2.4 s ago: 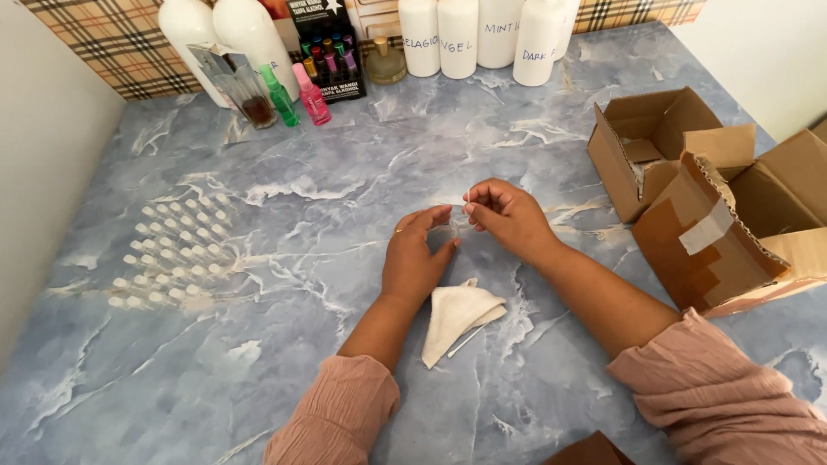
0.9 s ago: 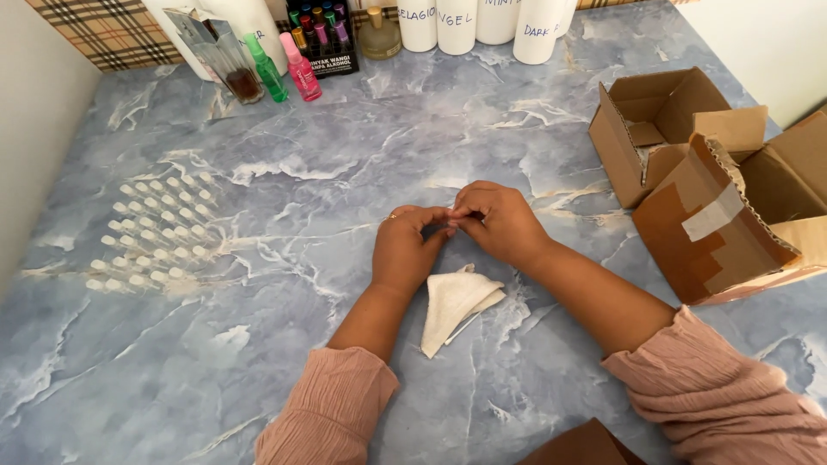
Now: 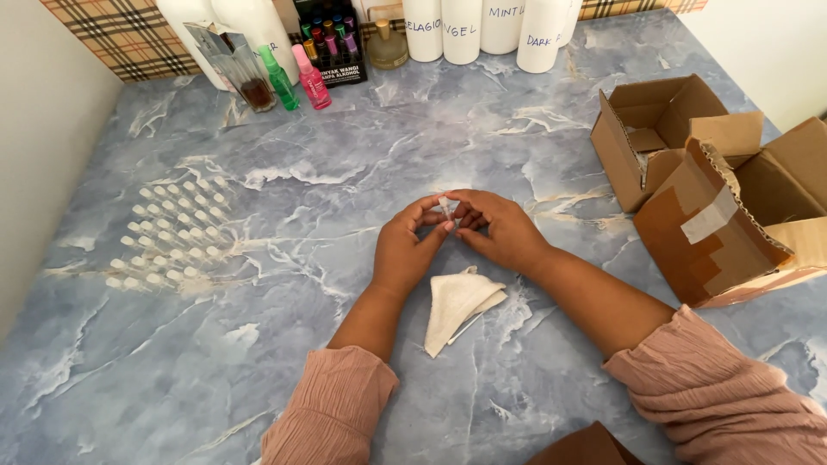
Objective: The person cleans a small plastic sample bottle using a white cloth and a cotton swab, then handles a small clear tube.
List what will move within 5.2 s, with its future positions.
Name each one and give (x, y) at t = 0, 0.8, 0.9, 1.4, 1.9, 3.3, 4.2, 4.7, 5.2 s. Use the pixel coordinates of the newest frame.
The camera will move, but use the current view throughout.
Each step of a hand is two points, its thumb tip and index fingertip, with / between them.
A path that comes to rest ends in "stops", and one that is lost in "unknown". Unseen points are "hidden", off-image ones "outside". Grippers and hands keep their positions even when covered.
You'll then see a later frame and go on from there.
small clear sample bottle with white cap: (447, 211) (451, 203) (453, 203) (466, 196) (467, 196) (458, 205) (454, 209) (461, 203) (442, 192)
left hand: (449, 227)/(445, 198) (455, 226)/(437, 190) (456, 227)/(440, 193) (448, 220)/(446, 194) (452, 225)/(452, 200) (450, 218)/(441, 196) (456, 221)/(437, 197) (459, 224)/(443, 196) (445, 211)/(429, 191)
right hand: (459, 232)/(449, 192) (450, 228)/(453, 176) (450, 227)/(450, 183) (472, 204)/(460, 177) (469, 209)/(462, 176) (464, 206)/(462, 187) (459, 207)/(460, 193) (471, 193)/(459, 173) (456, 222)/(448, 184)

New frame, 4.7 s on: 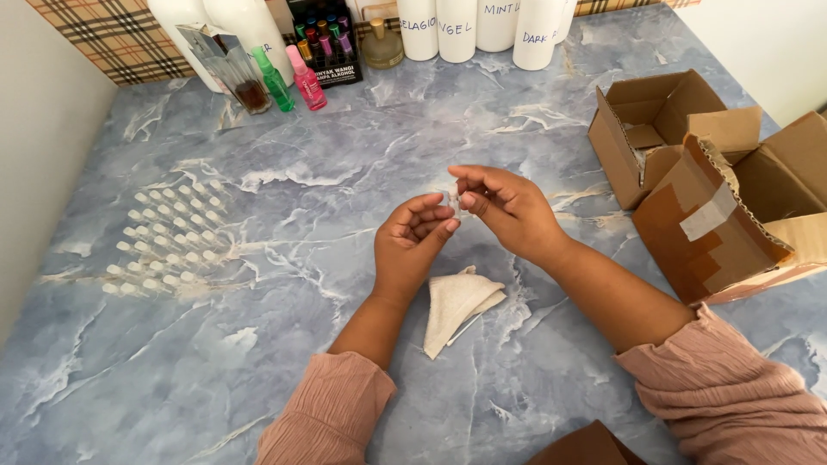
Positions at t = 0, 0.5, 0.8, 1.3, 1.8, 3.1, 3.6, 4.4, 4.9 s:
small clear sample bottle with white cap: (456, 203) (437, 192) (439, 195) (378, 200) (232, 275) hidden hidden hidden hidden
left hand: (455, 224)/(438, 196) (440, 211)/(425, 191) (443, 214)/(427, 195) (374, 216)/(363, 195) (222, 308)/(208, 280) (229, 321)/(236, 321) (395, 235)/(402, 212) (469, 230)/(471, 203) (470, 232)/(471, 203)
right hand: (466, 193)/(454, 173) (452, 222)/(443, 184) (453, 219)/(446, 183) (386, 206)/(383, 193) (240, 277)/(235, 261) (250, 260)/(242, 252) (459, 204)/(449, 195) (475, 229)/(471, 214) (476, 230)/(470, 213)

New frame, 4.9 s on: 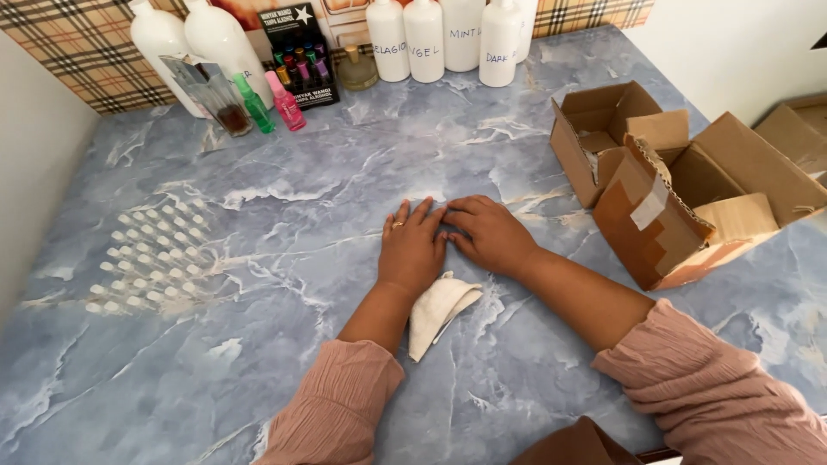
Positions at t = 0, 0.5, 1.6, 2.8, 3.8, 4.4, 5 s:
small clear uncapped sample bottle: hidden hidden hidden hidden (463, 176) (428, 217) (421, 210)
left hand: (444, 237)/(444, 211) (450, 237)/(446, 211) (650, 174)/(643, 173) (680, 167)/(656, 183) (465, 183)/(456, 157) (423, 213)/(415, 198) (418, 210)/(413, 190)
right hand: (450, 235)/(444, 220) (454, 235)/(448, 216) (675, 215)/(680, 218) (677, 185)/(690, 204) (475, 186)/(477, 169) (434, 233)/(429, 212) (437, 232)/(434, 192)

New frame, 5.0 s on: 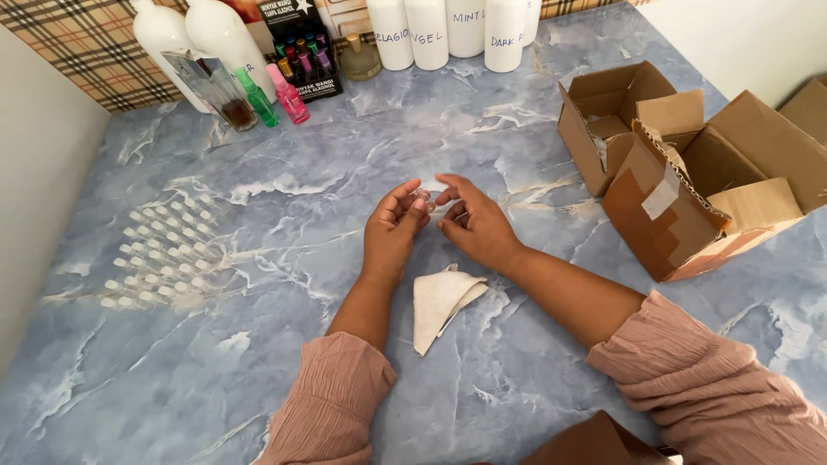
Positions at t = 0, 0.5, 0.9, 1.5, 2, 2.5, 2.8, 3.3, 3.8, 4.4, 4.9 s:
white cloth: (443, 302) (443, 302) (443, 302) (432, 314) (448, 294) (459, 185) (431, 230) (434, 237) stops
left hand: (422, 201)/(417, 180) (419, 200)/(414, 181) (413, 196)/(410, 179) (417, 199)/(415, 181) (417, 199)/(415, 181) (418, 200)/(416, 182) (424, 205)/(417, 181) (437, 209)/(429, 189) stops
right hand: (442, 222)/(437, 182) (442, 224)/(432, 196) (427, 243)/(424, 236) (429, 296)/(409, 283) (447, 266)/(435, 275) (480, 172)/(467, 167) (443, 209)/(432, 201) (440, 208)/(438, 198) (442, 209)/(443, 199) (441, 205)/(440, 195) (440, 210)/(436, 190)

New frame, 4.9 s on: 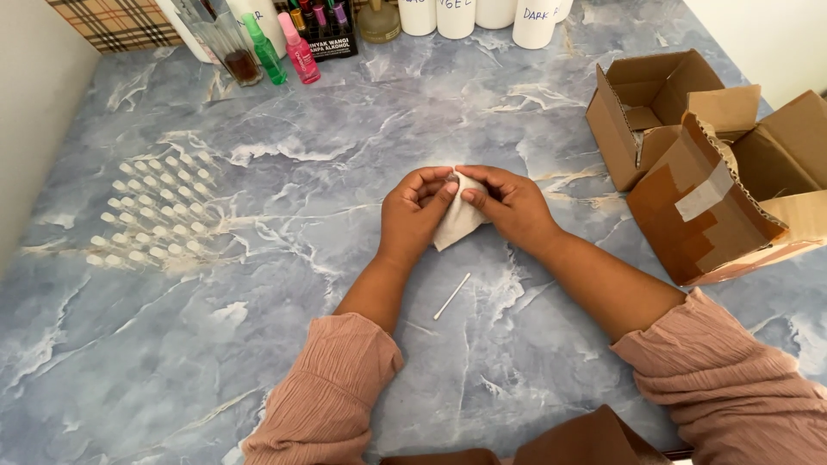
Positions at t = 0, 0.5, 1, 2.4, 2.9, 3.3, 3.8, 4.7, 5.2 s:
left hand: (454, 184)/(450, 171) (456, 187)/(455, 170) (461, 189)/(458, 183) (468, 195)/(461, 186) (463, 192)/(460, 179) (463, 193)/(460, 183) (465, 195)/(462, 187) (459, 187)/(456, 175) (467, 192)/(459, 177)
right hand: (462, 190)/(459, 168) (469, 189)/(464, 171) (466, 198)/(459, 180) (465, 204)/(464, 183) (469, 199)/(471, 179) (468, 198)/(469, 180) (465, 205)/(463, 186) (467, 190)/(467, 172) (467, 191)/(465, 172)

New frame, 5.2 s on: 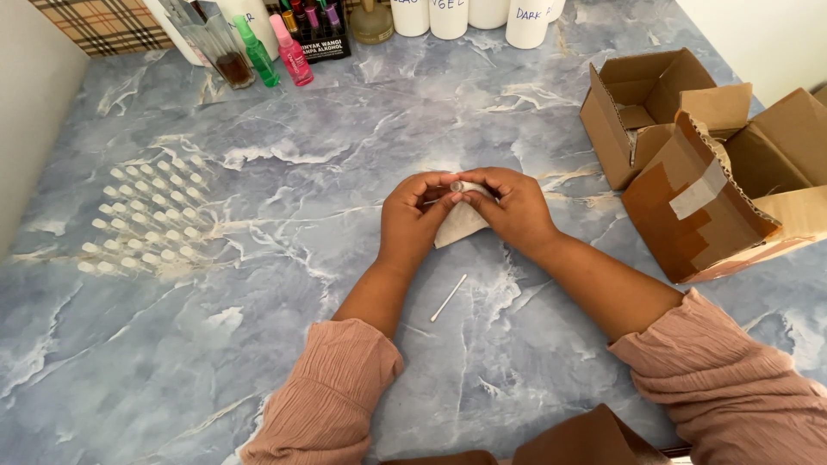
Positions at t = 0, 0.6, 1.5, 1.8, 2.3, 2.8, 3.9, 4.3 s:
small clear uncapped sample bottle: (456, 187) (453, 183) (441, 180) (449, 182) (442, 178) (455, 191) (429, 176) (418, 169)
white cloth: (461, 217) (462, 216) (463, 214) (467, 214) (473, 200) (464, 207) (443, 243) (443, 243)
left hand: (462, 193)/(454, 178) (457, 190)/(454, 174) (449, 185)/(443, 175) (455, 188)/(449, 177) (446, 184)/(444, 172) (459, 195)/(454, 180) (436, 179)/(428, 166) (423, 174)/(416, 162)
right hand: (462, 192)/(460, 173) (461, 193)/(460, 173) (464, 195)/(459, 181) (461, 189)/(459, 173) (472, 179)/(474, 164) (463, 194)/(462, 183) (440, 243)/(427, 220) (453, 232)/(453, 219)

